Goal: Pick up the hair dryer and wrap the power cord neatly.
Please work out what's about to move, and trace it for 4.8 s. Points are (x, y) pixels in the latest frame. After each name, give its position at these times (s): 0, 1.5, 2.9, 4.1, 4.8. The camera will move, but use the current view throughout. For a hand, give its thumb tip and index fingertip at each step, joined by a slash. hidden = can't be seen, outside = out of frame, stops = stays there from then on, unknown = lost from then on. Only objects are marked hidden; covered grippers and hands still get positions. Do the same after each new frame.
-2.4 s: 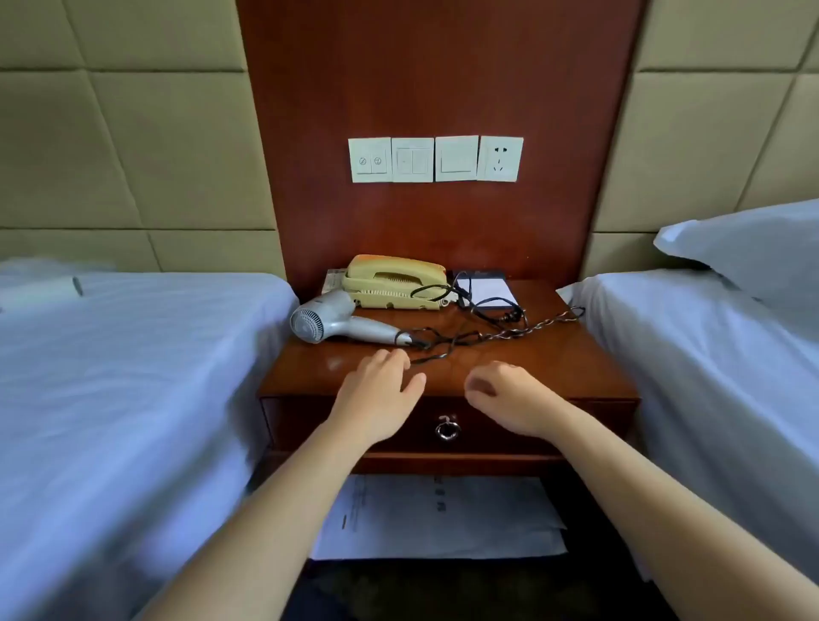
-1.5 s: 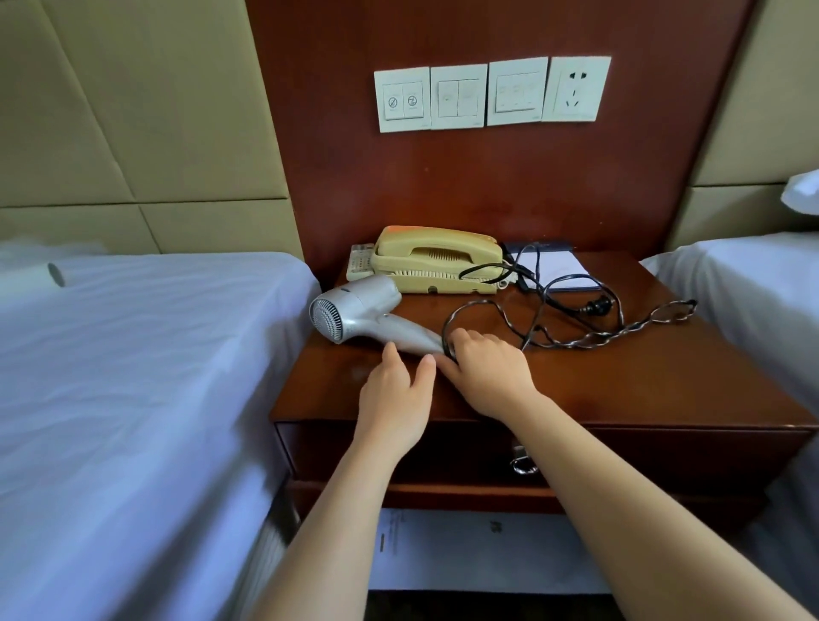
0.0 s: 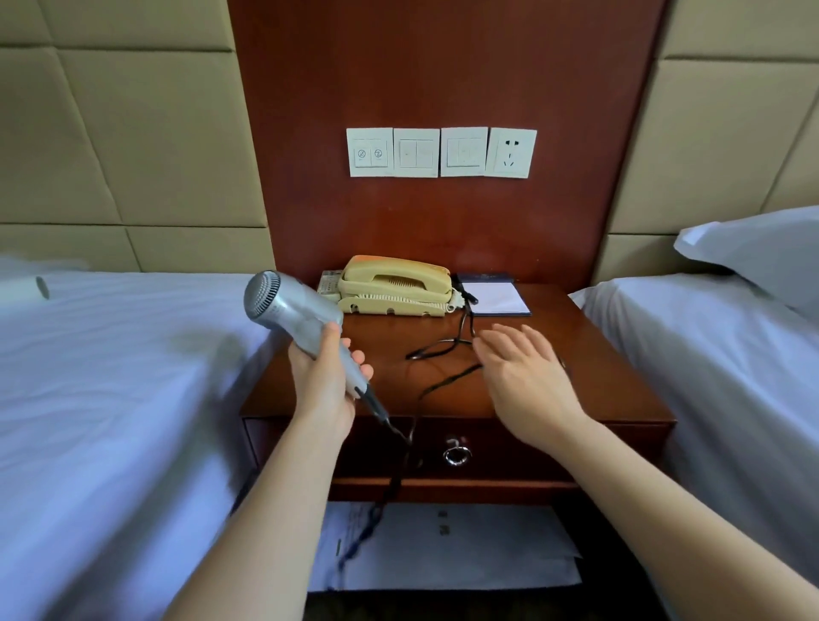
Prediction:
silver hair dryer with black power cord: (317, 335) (311, 303) (492, 400) (381, 288) (321, 288)
left hand: (333, 322)/(336, 324) (337, 337)/(325, 319) (481, 397)/(477, 423) (388, 324)/(386, 335) (340, 310)/(336, 323)
right hand: (498, 381)/(483, 352) (478, 421)/(531, 427) (505, 330)/(548, 329) (469, 379)/(481, 409) (456, 368)/(499, 392)

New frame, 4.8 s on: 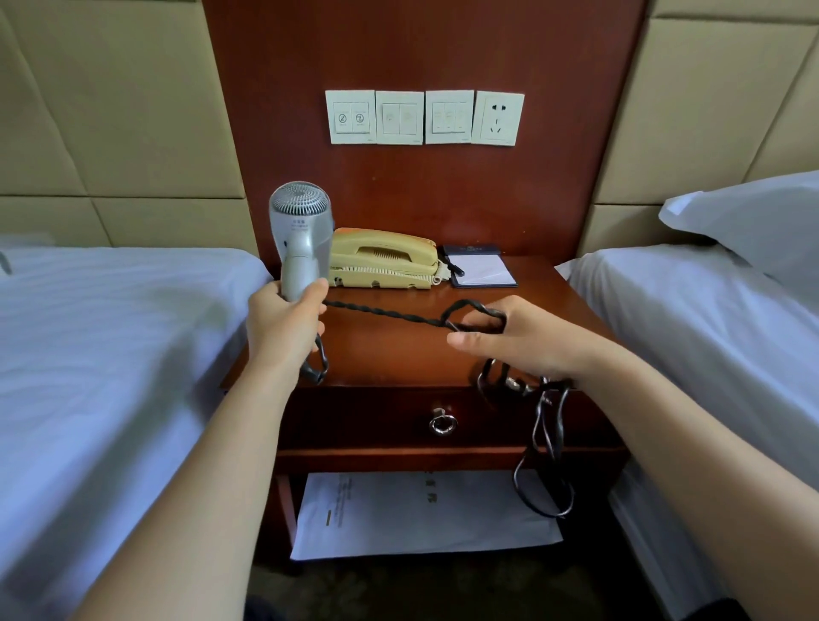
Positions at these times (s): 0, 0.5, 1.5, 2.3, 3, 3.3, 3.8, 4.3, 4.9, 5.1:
silver hair dryer with black power cord: (301, 256) (396, 282) (384, 299) (420, 296) (386, 274) (357, 278) (402, 310) (427, 266) (344, 275) (384, 293)
left hand: (321, 279)/(318, 292) (428, 305)/(373, 315) (338, 308)/(355, 330) (379, 284)/(391, 336) (355, 275)/(358, 298) (325, 281)/(329, 305) (351, 310)/(361, 336) (382, 299)/(423, 335) (323, 293)/(332, 305) (365, 306)/(367, 308)
right hand: (440, 333)/(483, 356) (425, 269)/(422, 281) (517, 252)/(563, 280) (460, 397)/(460, 426) (444, 329)/(473, 363) (494, 285)/(551, 325) (558, 226)/(597, 271) (537, 288)/(576, 323) (465, 356)/(500, 371) (457, 311)/(477, 324)

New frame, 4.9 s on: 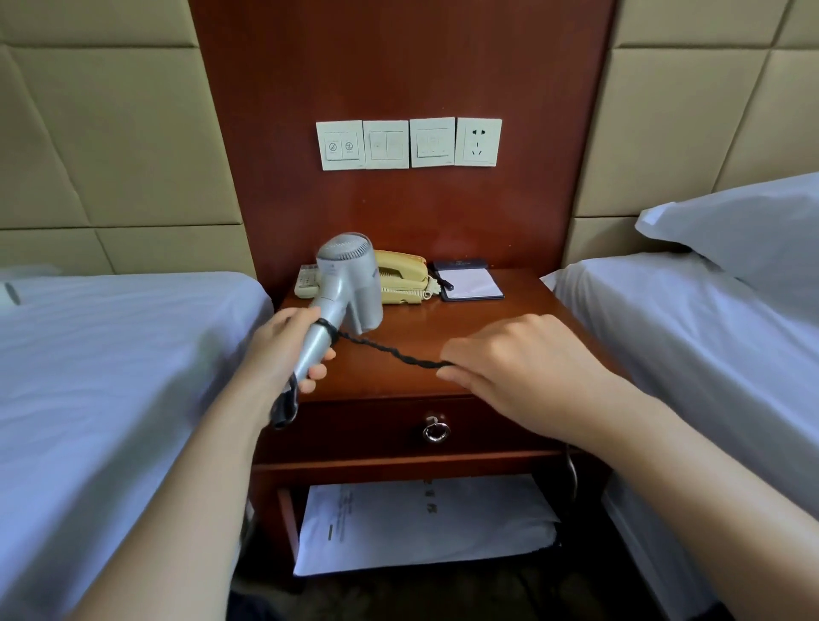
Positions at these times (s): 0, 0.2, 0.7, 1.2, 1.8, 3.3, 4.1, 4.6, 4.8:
silver hair dryer with black power cord: (337, 294) (374, 309) (433, 378) (433, 382) (385, 293) (456, 382) (378, 288) (415, 335) (461, 391)
left hand: (318, 311)/(327, 323) (357, 323)/(359, 324) (447, 365)/(416, 397) (393, 351)/(383, 386) (347, 307)/(370, 345) (408, 348)/(403, 385) (333, 307)/(361, 341) (367, 325)/(388, 350) (422, 330)/(440, 395)
right hand: (446, 364)/(480, 377) (436, 324)/(456, 335) (406, 332)/(424, 349) (486, 311)/(530, 332) (482, 354)/(517, 386) (471, 321)/(524, 341) (460, 365)/(479, 402) (412, 357)/(448, 379) (424, 341)/(456, 363)

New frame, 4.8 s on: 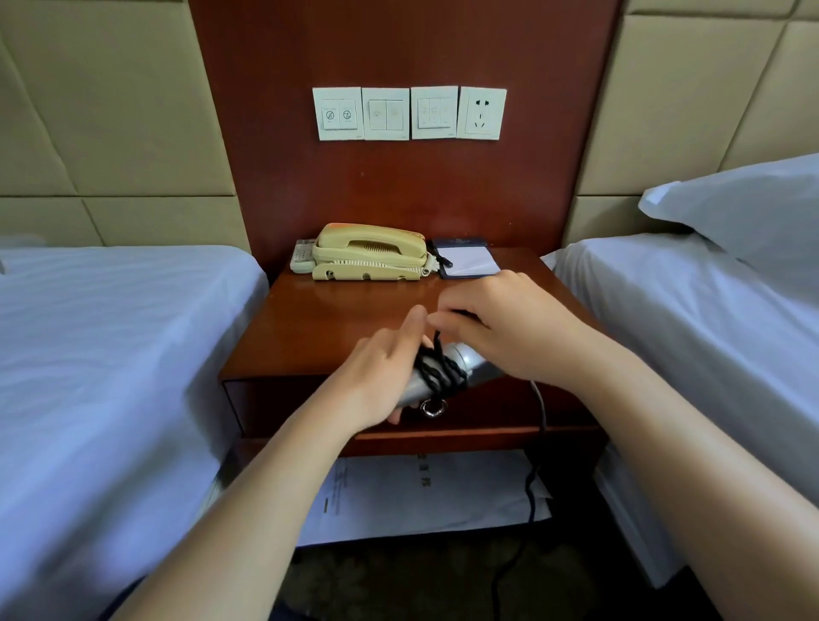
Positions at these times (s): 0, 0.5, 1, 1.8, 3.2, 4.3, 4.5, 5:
silver hair dryer with black power cord: (461, 362) (484, 391) (492, 406) (368, 259) (468, 409) (380, 279) (409, 296) (472, 394)
left hand: (423, 299)/(439, 367) (465, 363)/(446, 381) (447, 368)/(455, 394) (327, 280)/(352, 300) (444, 380)/(432, 393) (358, 292)/(375, 308) (369, 286)/(390, 311) (430, 299)/(462, 361)
right hand: (424, 311)/(457, 333) (429, 341)/(472, 348) (489, 305)/(524, 343) (434, 355)/(462, 401) (455, 334)/(495, 346) (425, 392)/(456, 412) (407, 400)/(451, 412) (416, 368)/(458, 352)

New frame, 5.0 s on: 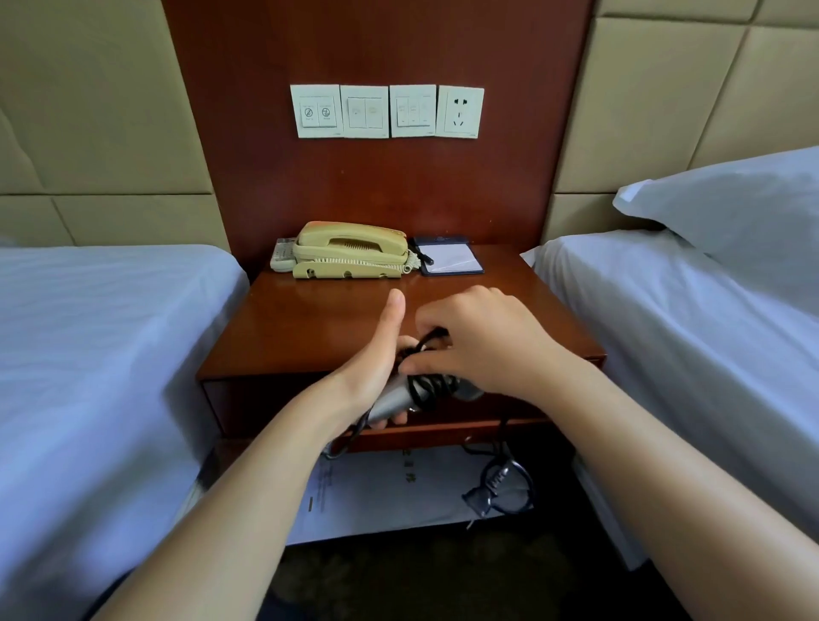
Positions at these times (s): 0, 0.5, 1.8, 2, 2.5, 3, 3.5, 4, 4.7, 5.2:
silver hair dryer with black power cord: (448, 387) (485, 393) (373, 279) (399, 303) (476, 409) (480, 435) (463, 410) (400, 311) (398, 299) (452, 396)
left hand: (405, 294)/(440, 355) (454, 356)/(431, 396) (346, 276)/(352, 314) (372, 291)/(374, 315) (473, 385)/(437, 399) (465, 391)/(435, 426) (436, 373)/(434, 409) (367, 299)/(390, 340) (363, 294)/(375, 330) (425, 334)/(401, 378)
right hand: (392, 362)/(433, 346) (428, 332)/(498, 334) (429, 352)/(448, 378) (434, 322)/(472, 344) (433, 345)/(486, 322) (423, 364)/(472, 347) (440, 344)/(489, 353) (467, 360)/(467, 352) (451, 369)/(463, 374) (440, 365)/(455, 366)

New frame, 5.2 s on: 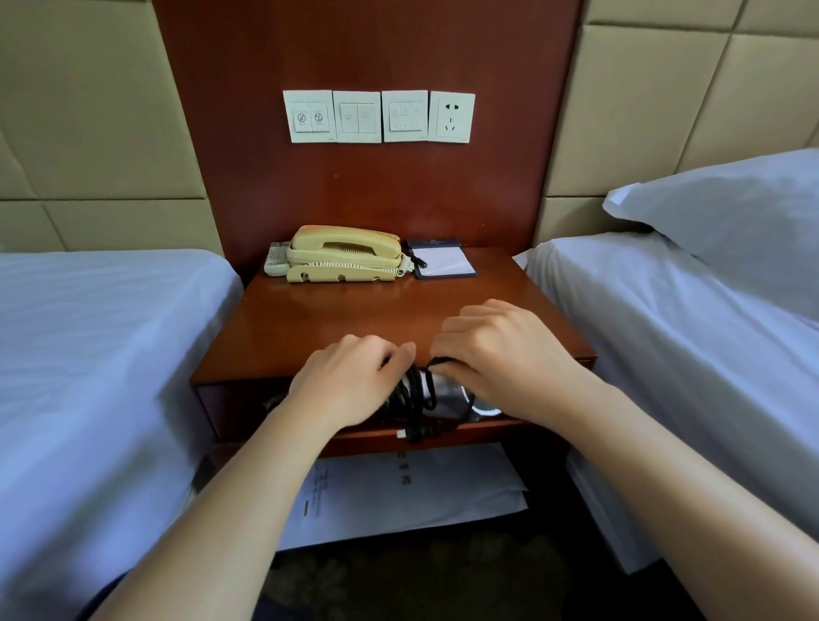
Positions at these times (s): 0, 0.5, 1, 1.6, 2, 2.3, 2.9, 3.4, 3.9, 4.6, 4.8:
silver hair dryer with black power cord: (445, 397) (452, 405) (447, 407) (441, 401) (418, 402) (431, 407) (446, 417) (434, 405) (396, 315) (384, 288) (370, 280)
left hand: (418, 337)/(395, 380) (451, 385)/(392, 396) (421, 367)/(409, 360) (422, 367)/(391, 379) (409, 364)/(374, 369) (405, 368)/(382, 381) (415, 374)/(391, 401) (413, 370)/(379, 397) (361, 318)/(382, 353) (363, 289)/(396, 336) (349, 285)/(385, 327)
right hand: (433, 367)/(447, 368) (432, 374)/(445, 346) (425, 334)/(454, 373) (499, 286)/(508, 308) (490, 300)/(506, 320) (470, 316)/(490, 332) (438, 362)/(458, 377) (488, 359)/(509, 368) (474, 409)/(456, 408) (462, 407)/(445, 395) (471, 353)/(463, 354)

